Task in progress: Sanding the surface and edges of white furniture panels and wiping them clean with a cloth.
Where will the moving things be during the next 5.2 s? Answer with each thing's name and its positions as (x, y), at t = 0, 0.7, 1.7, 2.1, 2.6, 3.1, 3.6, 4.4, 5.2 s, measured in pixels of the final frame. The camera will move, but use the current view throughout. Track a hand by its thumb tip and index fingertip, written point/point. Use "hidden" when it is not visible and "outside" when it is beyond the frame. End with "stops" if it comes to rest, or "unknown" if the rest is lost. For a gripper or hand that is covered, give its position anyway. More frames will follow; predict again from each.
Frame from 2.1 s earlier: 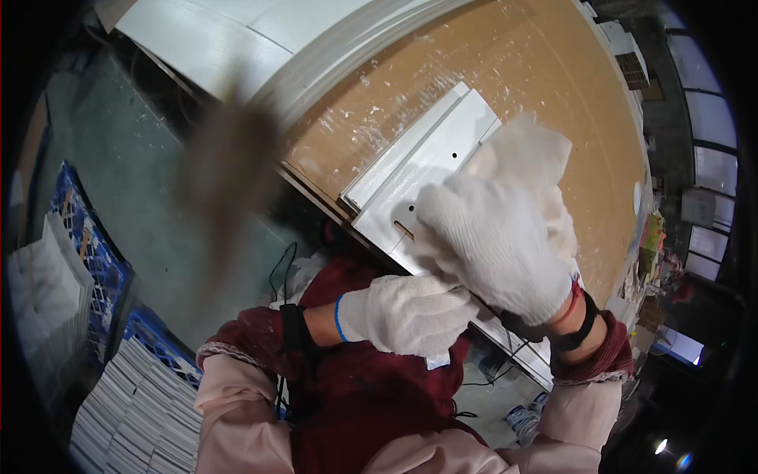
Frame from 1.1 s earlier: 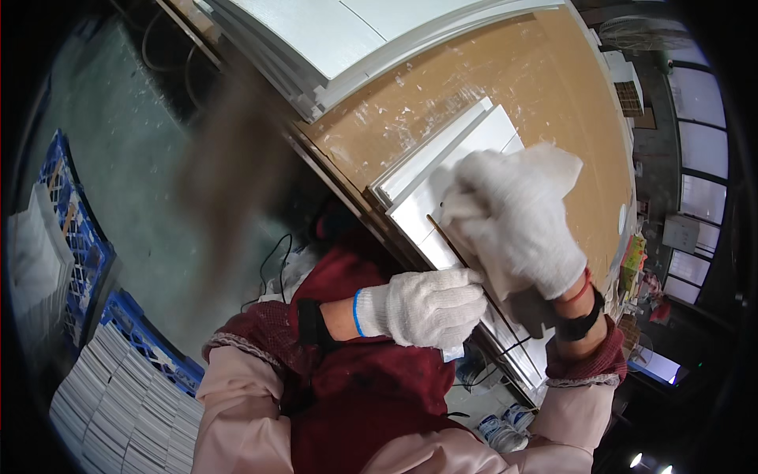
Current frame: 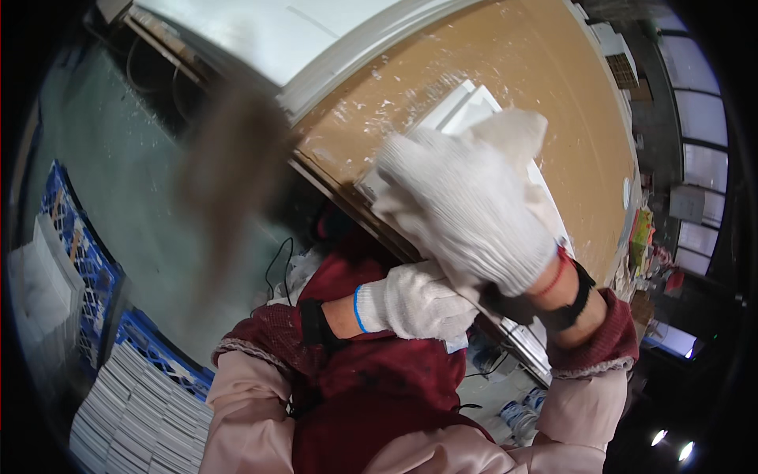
beige wiping cloth: (509, 142) (562, 263) (485, 191) (464, 177) (500, 106) (476, 114) (488, 120) (508, 126) (573, 171)
white grooved furniture panel: (497, 302) (468, 244) (450, 249) (450, 259) (476, 241) (491, 260) (510, 266) (489, 239) (469, 242)
small blue-handled scraper: (456, 342) (452, 331) (468, 336) (469, 338) (481, 333) (493, 328) (500, 326) (478, 312) (423, 343)
left hand: (461, 310)/(467, 299) (451, 306)/(468, 296) (462, 309)/(463, 300) (466, 308)/(471, 296) (474, 296)/(482, 286) (476, 308)/(475, 303) (478, 310)/(480, 302) (468, 297)/(474, 287) (436, 358)/(450, 340)
right hand: (389, 209)/(386, 175) (612, 238)/(616, 222) (485, 112)/(489, 99) (463, 95)/(461, 66) (431, 172)/(424, 159) (415, 204)/(394, 186) (424, 213)/(402, 197) (450, 141)/(460, 135) (568, 278)/(587, 252)

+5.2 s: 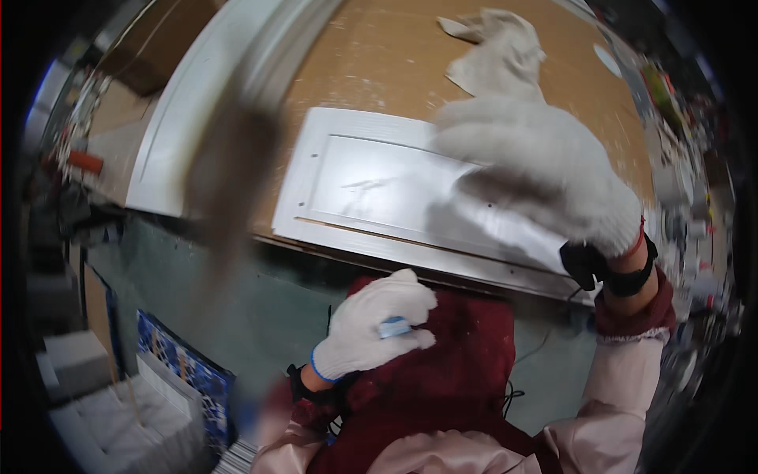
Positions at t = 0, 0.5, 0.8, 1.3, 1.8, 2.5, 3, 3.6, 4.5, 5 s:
beige wiping cloth: (500, 59) (500, 59) (500, 59) (500, 59) (508, 65) (456, 147) (441, 150) (529, 61) (505, 79) (505, 79)
white grooved furniture panel: (474, 211) (474, 211) (474, 211) (474, 211) (489, 221) (459, 210) (458, 213) (455, 198) stops
small blue-handled scraper: (393, 327) (384, 322) (391, 320) (369, 320) (349, 285) (375, 282) (383, 287) (350, 308) (340, 203) (291, 219)
left hand: (426, 341)/(418, 316) (421, 347)/(419, 325) (434, 347)/(426, 322) (409, 296)/(395, 287) (379, 260)/(353, 256) (379, 270)/(368, 254) (380, 267)/(370, 245) (404, 321)/(376, 279) (457, 294)/(456, 270) (509, 266)/(515, 241)
right hand: (473, 187)/(448, 145) (452, 397)/(422, 389) (522, 369)/(500, 350) (547, 152)/(539, 119) (511, 116)/(497, 103) (470, 258)/(452, 246) (453, 261)/(445, 250) (560, 62)/(553, 34) (372, 227)/(321, 190) (320, 221)/(274, 211)

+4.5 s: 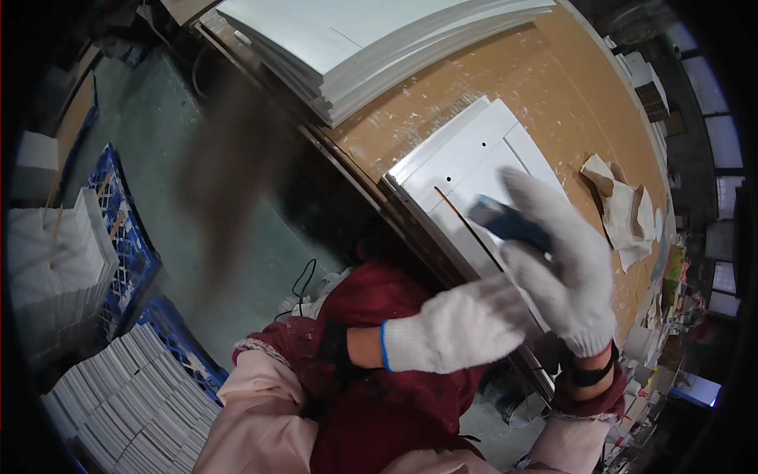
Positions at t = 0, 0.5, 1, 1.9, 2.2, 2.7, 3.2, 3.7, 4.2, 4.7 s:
white grooved furniture panel: (503, 243) (513, 257) (517, 262) (516, 262) (519, 259) (523, 255) (528, 255) (525, 256) (505, 258) (503, 253)
small blue-handled scraper: (507, 222) (421, 187) (421, 190) (466, 200) (474, 188) (427, 212) (428, 210) (571, 158) (527, 122) (506, 107)
left hand: (501, 340)/(515, 322) (532, 335)/(543, 318) (536, 334)/(548, 319) (511, 339)/(521, 329) (510, 345)/(521, 330) (518, 342)/(528, 318) (517, 343)/(516, 331) (512, 329)/(534, 310) (509, 328)/(526, 312) (515, 324)/(530, 314)
right hand: (513, 260)/(504, 198) (449, 210)/(412, 166) (447, 209)/(414, 172) (474, 211)/(456, 176) (474, 204)/(462, 170) (459, 235)/(425, 193) (460, 229)/(426, 187) (566, 167)/(566, 138) (521, 130)/(519, 105) (504, 110)/(498, 87)

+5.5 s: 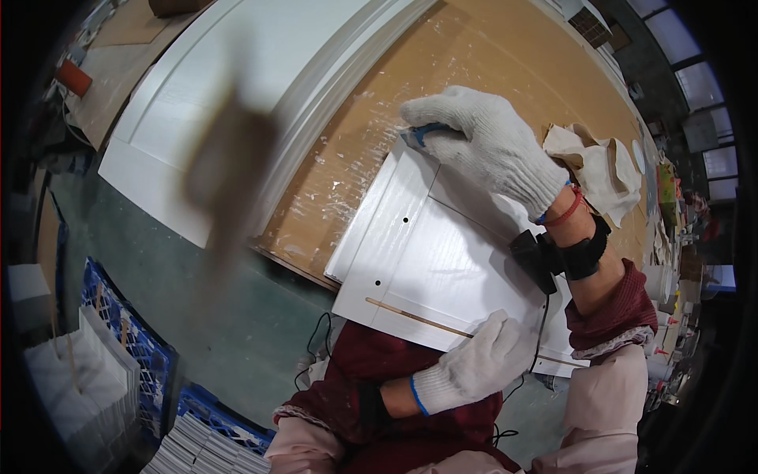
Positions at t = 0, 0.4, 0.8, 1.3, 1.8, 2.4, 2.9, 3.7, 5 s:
white grooved furniture panel: (483, 276) (472, 275) (521, 299) (534, 305) (536, 310) stops
small blue-handled scraper: (424, 132) (457, 131) (620, 305) (613, 366) (616, 307) (619, 315) (615, 315) (605, 330) (589, 374)
left hand: (509, 351)/(525, 335) (506, 346)/(516, 333) (473, 345)/(493, 324) (479, 378)/(515, 343) (498, 374)/(538, 347) (506, 374)/(535, 346) (504, 374)/(538, 345) (506, 372)/(539, 346) (497, 369)/(537, 338)
right hand: (426, 134)/(409, 117) (459, 138)/(444, 114) (618, 309)/(619, 288) (611, 365)/(616, 354) (617, 306)/(618, 295) (621, 313)/(620, 304) (618, 313)/(613, 305) (609, 328)/(604, 322) (588, 375)/(583, 367)

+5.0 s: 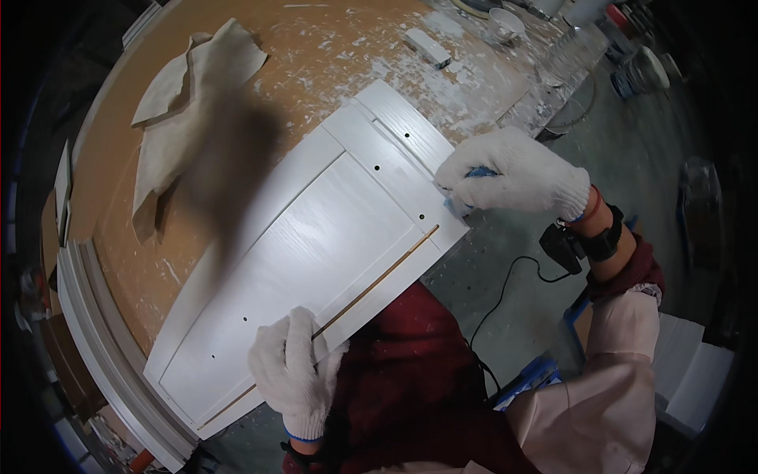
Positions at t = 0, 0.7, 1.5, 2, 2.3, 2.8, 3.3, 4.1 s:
white grooved furniture panel: (278, 282) (279, 286) (269, 297) (261, 306) stops
small blue-handled scraper: (470, 180) (496, 208) (447, 216) (446, 210) (440, 215) (452, 219) (448, 226) (345, 279)
left hand: (337, 348)/(297, 311) (332, 344)/(297, 307) (325, 359)/(289, 325) (325, 357)/(287, 327) (325, 356)/(287, 328) (327, 356)/(291, 326) (325, 366)/(288, 334) (272, 396)/(230, 377)
right hand: (462, 193)/(450, 187) (487, 221)/(479, 209) (435, 224)/(433, 201) (433, 219)/(428, 199) (432, 223)/(428, 204) (446, 223)/(440, 201) (439, 233)/(431, 213) (335, 283)/(334, 265)

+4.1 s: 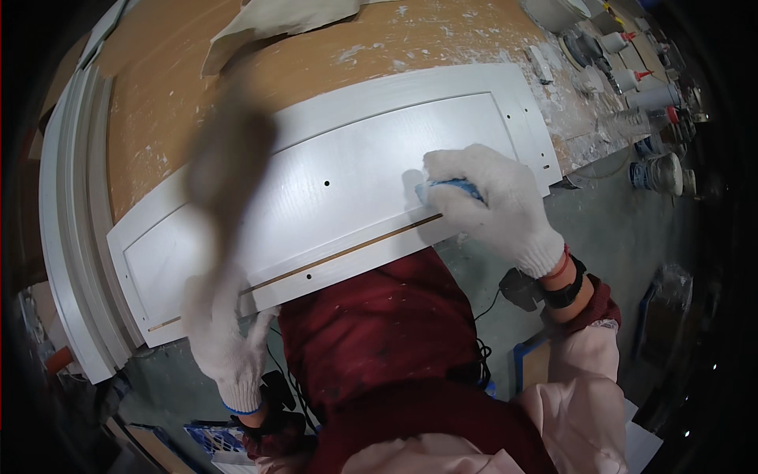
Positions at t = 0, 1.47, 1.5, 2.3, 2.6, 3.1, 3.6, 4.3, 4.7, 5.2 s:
white grooved furniture panel: (320, 190) (361, 147) (358, 119) (370, 160) (350, 170) (345, 163) (361, 161) (345, 172) (354, 167) (357, 163)
small blue-handled scraper: (448, 188) (538, 260) (536, 259) (524, 261) (515, 257) (333, 278) (340, 312) (282, 314) (310, 307) (302, 318)
thin metal blade: hidden hidden hidden hidden hidden hidden hidden (512, 124) (510, 132) (528, 101)
left hand: (265, 312)/(229, 269) (178, 308)/(140, 267) (160, 298)/(129, 261) (239, 251)/(190, 176) (222, 321)/(177, 270) (380, 296)/(372, 247) (334, 280)/(334, 277) (287, 282)/(278, 290) (315, 278)/(306, 283) (314, 286)/(311, 269)
right hand: (440, 187)/(440, 173) (533, 257)/(532, 233) (533, 259)/(530, 235) (523, 262)/(516, 245) (512, 263)/(502, 228) (366, 302)/(359, 264) (538, 168)/(547, 156) (518, 150)/(528, 131) (513, 143)/(517, 141) (538, 113)/(534, 101)

